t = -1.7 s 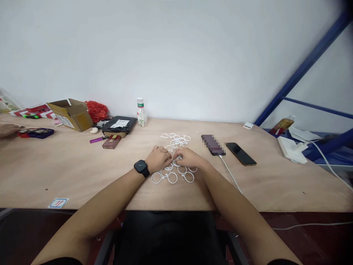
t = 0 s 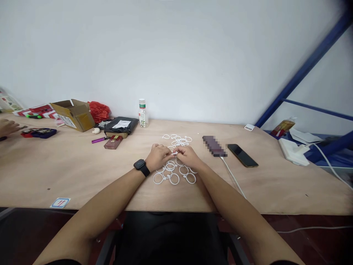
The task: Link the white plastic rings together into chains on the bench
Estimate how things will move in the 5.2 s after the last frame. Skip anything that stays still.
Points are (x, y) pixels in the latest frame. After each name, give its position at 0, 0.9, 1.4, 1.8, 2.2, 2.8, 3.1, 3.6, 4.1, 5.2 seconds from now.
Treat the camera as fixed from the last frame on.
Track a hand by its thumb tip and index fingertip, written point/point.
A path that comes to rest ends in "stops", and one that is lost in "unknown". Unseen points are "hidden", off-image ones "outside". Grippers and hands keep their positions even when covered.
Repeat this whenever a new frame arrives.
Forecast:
white plastic ring: hidden (160, 168) (160, 168) (160, 168) (160, 168) (162, 165) (168, 155) (171, 154) (174, 153) hidden
white plastic ring: hidden (155, 159) (165, 149) (172, 153) (173, 152) (180, 146) hidden hidden hidden hidden
left hand: (175, 154)/(170, 157) (157, 155)/(158, 153) (162, 147)/(166, 141) (171, 151)/(168, 153) (172, 153)/(170, 155) (162, 162)/(163, 162) (166, 154)/(167, 154) (171, 154)/(170, 155) (173, 155)/(172, 154) (163, 148)/(166, 147)
right hand: (178, 154)/(173, 155) (180, 149)/(176, 146) (170, 156)/(169, 153) (175, 151)/(173, 154) (178, 153)/(175, 157) (181, 147)/(180, 140) (172, 153)/(169, 150) (175, 155)/(170, 155) (177, 152)/(172, 152) (173, 150)/(171, 149)

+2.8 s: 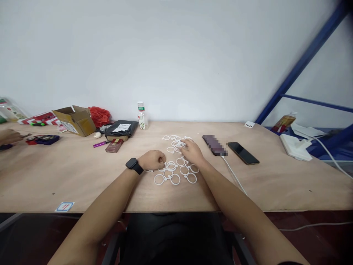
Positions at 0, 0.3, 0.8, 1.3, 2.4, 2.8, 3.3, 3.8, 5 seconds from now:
white plastic ring: hidden hidden (172, 167) (172, 167) (172, 167) (172, 167) (172, 167) (172, 167) (173, 159)
white plastic ring: hidden hidden hidden hidden (165, 152) (171, 156) (172, 156) (172, 154) hidden
white plastic ring: (162, 166) (168, 156) (171, 155) (173, 154) hidden hidden hidden hidden hidden
left hand: (162, 163)/(163, 163) (166, 155)/(167, 155) (171, 156)/(170, 157) (173, 156)/(172, 155) (163, 150)/(166, 148) (171, 154)/(169, 156) (172, 158)/(170, 159) (171, 155)/(169, 156) (172, 157)/(169, 160)
right hand: (181, 148)/(179, 141) (172, 154)/(169, 151) (175, 156)/(170, 156) (177, 153)/(172, 153) (173, 151)/(171, 150) (173, 154)/(170, 154) (176, 156)/(171, 157) (176, 153)/(170, 151) (172, 157)/(171, 158)

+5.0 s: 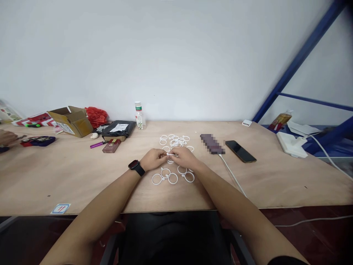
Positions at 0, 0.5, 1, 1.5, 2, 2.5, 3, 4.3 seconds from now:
white plastic ring: hidden hidden hidden (179, 159) (179, 159) (179, 159) (179, 159) (171, 157)
white plastic ring: (170, 158) (170, 157) (170, 157) (171, 159) (169, 150) (169, 151) (170, 150) hidden
left hand: (169, 157)/(167, 160) (166, 154)/(167, 153) (164, 155)/(166, 156) (169, 161)/(172, 157) (166, 149)/(165, 152) (166, 147)/(165, 152) (169, 154)/(169, 155) (165, 156)/(171, 156)
right hand: (170, 156)/(169, 157) (169, 154)/(168, 157) (167, 156)/(168, 159) (177, 148)/(175, 143) (172, 152)/(165, 148) (172, 150)/(168, 151) (177, 149)/(169, 144) (170, 153)/(169, 153)

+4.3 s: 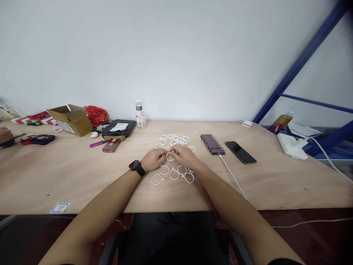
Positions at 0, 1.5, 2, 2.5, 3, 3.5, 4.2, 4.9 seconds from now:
white plastic ring: (164, 170) (164, 170) (164, 170) (164, 170) (164, 170) (164, 170) (165, 161) (165, 156)
white plastic ring: (171, 157) (181, 150) hidden hidden hidden hidden hidden hidden
white plastic ring: hidden (188, 157) (183, 156) (171, 155) (171, 157) (171, 155) hidden hidden
left hand: (165, 156)/(171, 156) (166, 154)/(165, 151) (169, 156)/(170, 151) (172, 158)/(170, 158) (173, 158)/(169, 160) (173, 157)/(169, 159) (166, 158)/(165, 158) (162, 154)/(167, 154)
right hand: (171, 153)/(170, 153) (185, 147)/(179, 145) (186, 159)/(183, 159) (172, 157)/(172, 158) (174, 158)/(172, 160) (174, 155)/(171, 159) (171, 155)/(167, 152) (170, 157)/(170, 159)

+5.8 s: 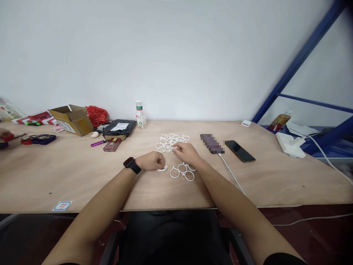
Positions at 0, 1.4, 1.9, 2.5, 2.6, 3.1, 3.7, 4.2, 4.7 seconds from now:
white plastic ring: (162, 169) (170, 150) hidden hidden hidden hidden hidden hidden hidden
white plastic ring: (174, 173) (174, 173) (169, 167) (168, 160) (168, 160) (170, 161) hidden hidden hidden
white plastic ring: (182, 168) (182, 168) (182, 168) (182, 168) (182, 168) (182, 168) (182, 168) (171, 158) (169, 162)
left hand: (164, 167)/(162, 168) (168, 152)/(171, 149) (171, 166)/(172, 163) (169, 156)/(167, 156) (169, 156)/(167, 156) (169, 158)/(168, 159) (172, 162)/(176, 157) (169, 163)/(169, 162) (168, 159)/(166, 158)
right hand: (173, 150)/(172, 147) (177, 149)/(169, 147) (174, 148)/(170, 145) (171, 154)/(169, 156) (172, 156)/(169, 157) (173, 158)/(170, 160) (178, 145)/(174, 140) (174, 152)/(170, 151) (173, 157)/(168, 155)

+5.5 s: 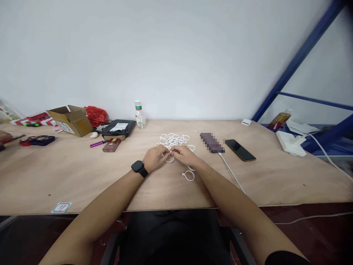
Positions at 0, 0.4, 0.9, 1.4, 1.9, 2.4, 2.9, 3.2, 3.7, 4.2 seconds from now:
white plastic ring: (189, 175) (189, 175) (189, 175) (172, 153) (168, 151) (168, 153) (168, 152) hidden hidden hidden
white plastic ring: (192, 166) (192, 166) (192, 166) (192, 166) (192, 166) (192, 166) (192, 166) (192, 166) (177, 156) (171, 156)
left hand: (169, 154)/(168, 154) (172, 156)/(169, 158) (179, 168)/(182, 161) (173, 156)/(174, 156) (168, 150)/(169, 147) (165, 152)/(171, 150) (164, 150)/(168, 143) (165, 151)/(167, 143) (171, 154)/(174, 155) (167, 155)/(168, 157)
right hand: (172, 153)/(169, 155) (175, 153)/(171, 155) (183, 146)/(175, 138) (177, 146)/(171, 145) (170, 151)/(169, 151) (170, 152)/(170, 154) (172, 150)/(170, 148) (188, 156)/(183, 154) (179, 154)/(177, 155) (171, 155)/(169, 156)

